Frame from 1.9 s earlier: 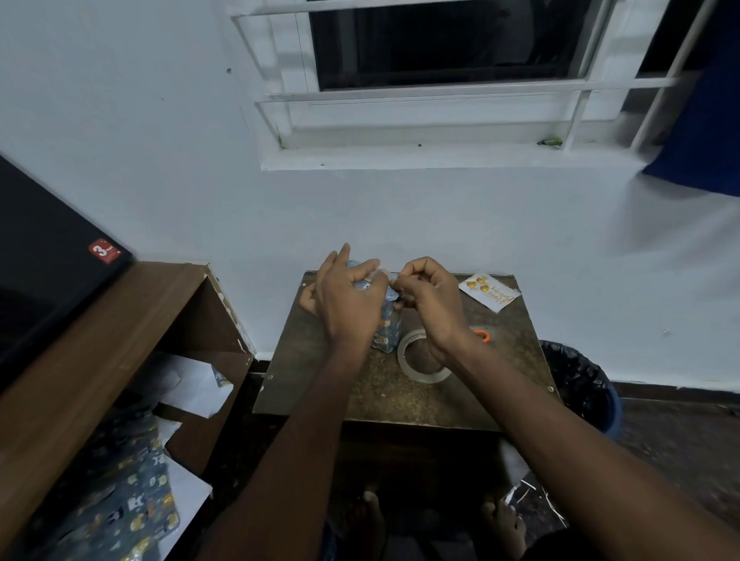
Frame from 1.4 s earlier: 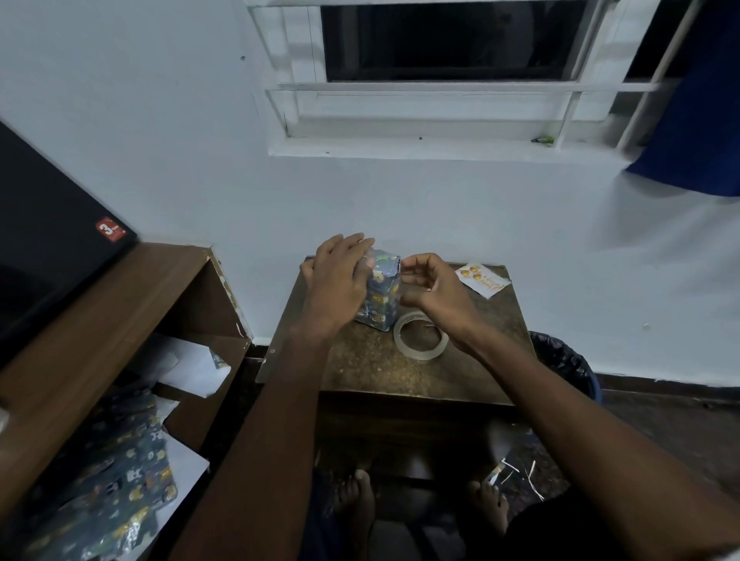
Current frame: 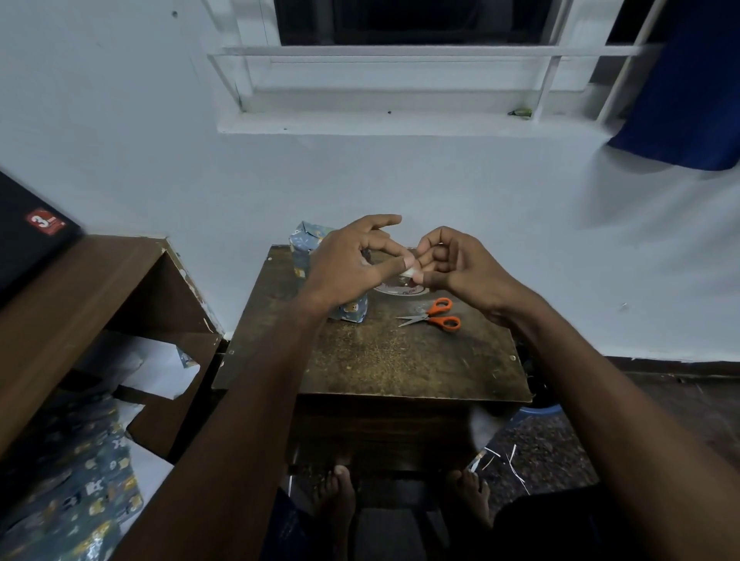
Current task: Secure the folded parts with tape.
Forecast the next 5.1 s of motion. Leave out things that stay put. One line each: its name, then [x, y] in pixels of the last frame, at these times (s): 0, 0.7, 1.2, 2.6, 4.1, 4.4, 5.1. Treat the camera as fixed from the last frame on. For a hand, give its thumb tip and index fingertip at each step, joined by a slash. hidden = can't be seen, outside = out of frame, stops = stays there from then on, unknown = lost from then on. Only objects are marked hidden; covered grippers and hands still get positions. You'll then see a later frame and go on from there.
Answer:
roll of clear tape: [401, 280] [389, 291] [396, 299] [398, 285] [390, 286] [391, 282] [392, 288]
orange-handled scissors: [430, 316] [430, 316] [430, 316] [442, 268] [427, 284] [421, 322] [419, 328]
left hand: [412, 259]/[412, 253] [391, 231]/[391, 232] [406, 265]/[405, 242] [380, 263]/[409, 237] [378, 255]/[399, 214] [380, 258]/[399, 214] [396, 261]/[402, 215]
right hand: [418, 280]/[418, 258] [406, 276]/[405, 280] [408, 280]/[393, 272] [453, 294]/[441, 269] [437, 304]/[421, 275] [430, 323]/[425, 318] [421, 290]/[412, 260]

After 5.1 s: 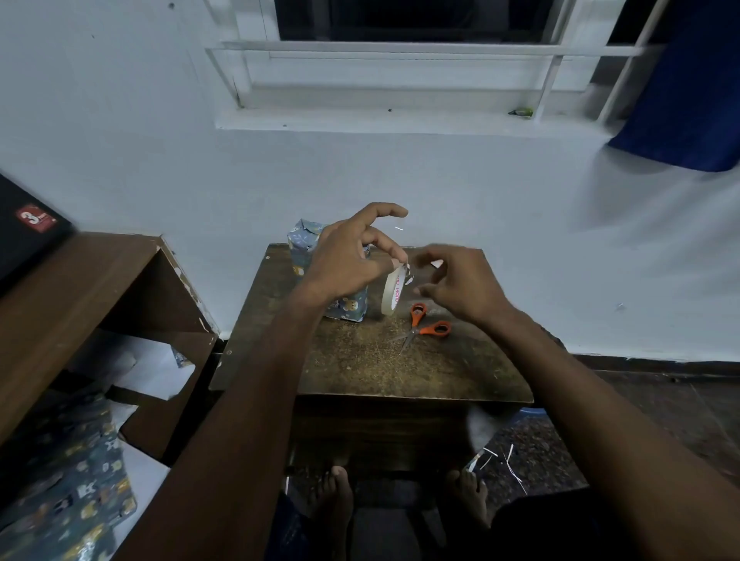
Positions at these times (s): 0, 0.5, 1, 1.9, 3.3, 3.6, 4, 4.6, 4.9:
gift box in blue patterned paper: [324, 268] [324, 268] [324, 268] [337, 277] [330, 284] stops
roll of clear tape: [394, 288] [391, 285] [400, 285] [389, 319] stops
left hand: [398, 260]/[404, 214] [405, 255]/[396, 210] [374, 242]/[381, 202] [339, 231]/[339, 178] [306, 251]/[292, 199] [287, 232]/[287, 195] [283, 224]/[312, 237] [295, 223]/[318, 238] [311, 235]/[319, 232]
right hand: [422, 290]/[413, 260] [404, 275]/[398, 265] [411, 292]/[407, 282] [338, 270]/[347, 233] [349, 260]/[324, 242] [353, 261]/[332, 253] [355, 263]/[333, 254] [350, 261]/[325, 244] [350, 261]/[330, 249]

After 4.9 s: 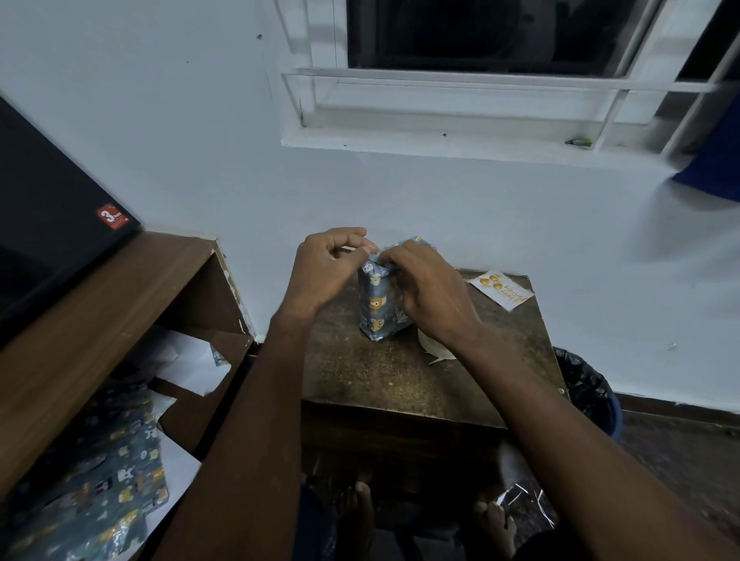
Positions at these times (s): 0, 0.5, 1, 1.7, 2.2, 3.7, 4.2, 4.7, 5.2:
gift box in blue patterned paper: [383, 295] [382, 296] [382, 295] [383, 295] [383, 296] [381, 292] [374, 309] [365, 304] [365, 304]
roll of clear tape: [438, 339] [438, 339] [438, 339] [438, 339] [438, 339] [438, 339] [438, 339] [442, 341] [454, 313]
left hand: [367, 251]/[375, 249] [360, 246]/[370, 252] [357, 242]/[367, 250] [363, 247]/[371, 250] [369, 250]/[370, 247] [360, 267]/[366, 277] [362, 306]/[367, 279] [420, 316]/[433, 316] [443, 304]/[427, 285]
right hand: [404, 279]/[385, 265] [402, 279]/[384, 266] [401, 279]/[383, 266] [402, 277]/[383, 267] [404, 279]/[384, 268] [400, 265]/[389, 280] [404, 317]/[397, 299] [452, 359]/[452, 350] [468, 317]/[467, 316]

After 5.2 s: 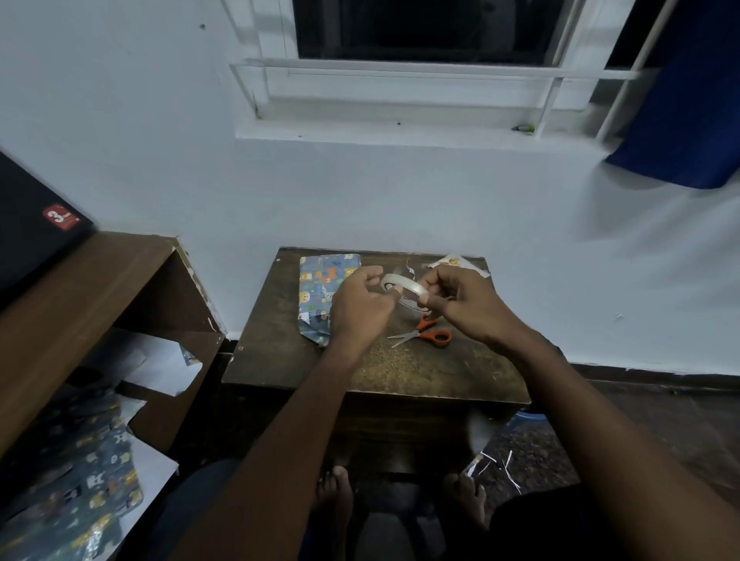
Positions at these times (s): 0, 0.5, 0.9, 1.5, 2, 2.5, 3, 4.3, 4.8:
roll of clear tape: [405, 293] [412, 296] [414, 302] [415, 307] [413, 313] [408, 302] [407, 303] [407, 304] [397, 304]
left hand: [399, 286]/[385, 269] [391, 264]/[401, 273] [400, 276]/[405, 275] [412, 271]/[413, 274] [405, 260]/[408, 257] [396, 266]/[405, 254] [403, 257]/[405, 259] [414, 278]/[412, 259] [384, 260]/[407, 256]
right hand: [422, 297]/[421, 296] [422, 294]/[420, 286] [428, 291]/[421, 282] [424, 289]/[416, 284] [416, 295]/[419, 307] [410, 295]/[401, 273] [408, 296]/[400, 275] [433, 306]/[420, 279] [433, 330]/[426, 319]

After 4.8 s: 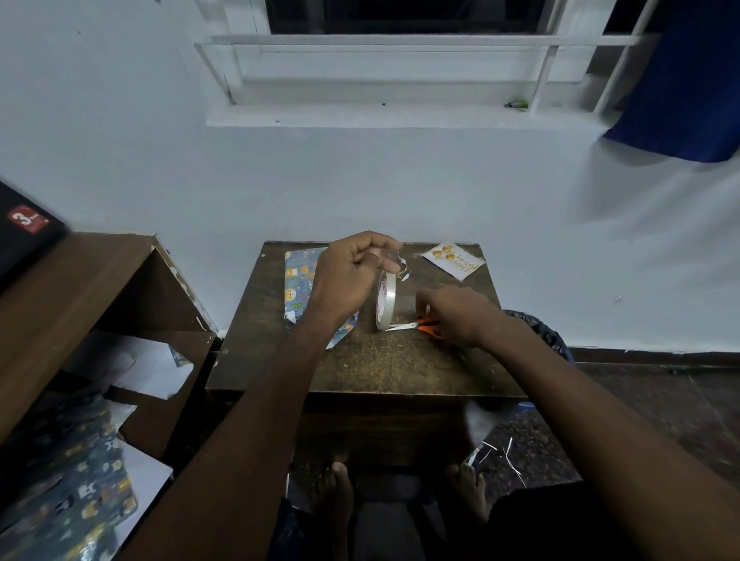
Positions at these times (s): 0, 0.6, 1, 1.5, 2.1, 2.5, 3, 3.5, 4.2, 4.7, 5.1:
gift box in blue patterned paper: [309, 289] [309, 289] [309, 289] [309, 289] [309, 289] [309, 289] [309, 289] [309, 289] [329, 296] [321, 283] [332, 278]
roll of clear tape: [386, 301] [391, 302] [392, 303] [392, 304] [387, 304] [399, 305] [396, 309] [404, 292] [405, 324] stops
orange-handled scissors: [422, 325] [438, 281] [431, 282] [432, 276] [440, 308] [431, 319] stops
left hand: [371, 253]/[396, 247] [364, 264]/[398, 255] [372, 264]/[404, 256] [371, 258]/[404, 251] [383, 255]/[381, 228] [395, 272]/[390, 227] [406, 281]/[384, 218] [402, 275]/[353, 217] [330, 291]/[287, 234] [327, 293]/[270, 237] [330, 273]/[275, 224]
right hand: [427, 324]/[420, 312] [453, 303]/[435, 279] [443, 300]/[426, 279] [441, 288]/[424, 273] [447, 316]/[438, 303] [420, 304]/[411, 256] [411, 291]/[406, 289] [414, 297]/[407, 282] [373, 313]/[380, 303] [346, 289]/[354, 264] [349, 276]/[350, 256]

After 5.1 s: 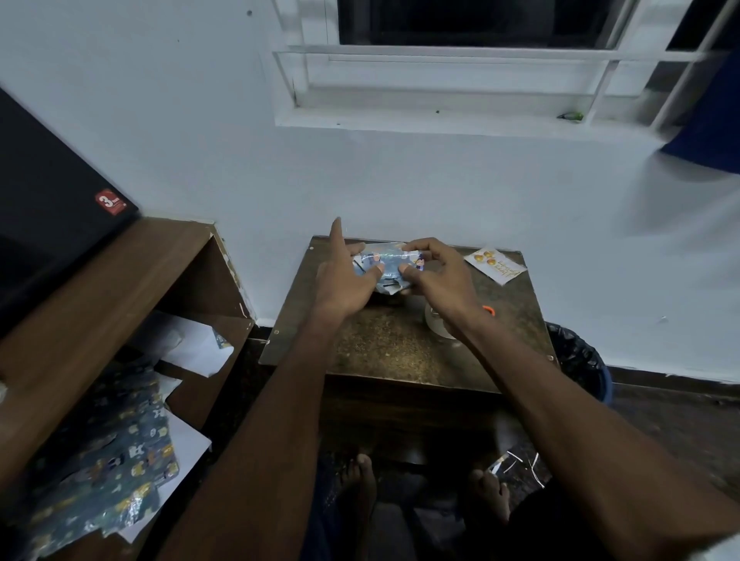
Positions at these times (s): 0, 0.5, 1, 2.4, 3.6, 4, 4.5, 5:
gift box in blue patterned paper: [385, 268] [388, 267] [392, 267] [394, 263] [399, 241] [395, 243] [398, 245] [397, 269]
left hand: [381, 265]/[333, 217] [374, 271]/[342, 215] [376, 276]/[345, 215] [405, 272]/[365, 209] [398, 245]/[337, 198] [387, 248]/[322, 217] [392, 238]/[327, 183] [385, 257]/[391, 226]
right hand: [399, 269]/[402, 251] [408, 279]/[405, 257] [411, 277]/[406, 254] [411, 258]/[418, 264] [406, 250]/[424, 228] [384, 278]/[395, 239] [418, 258]/[404, 232] [420, 251]/[403, 241]

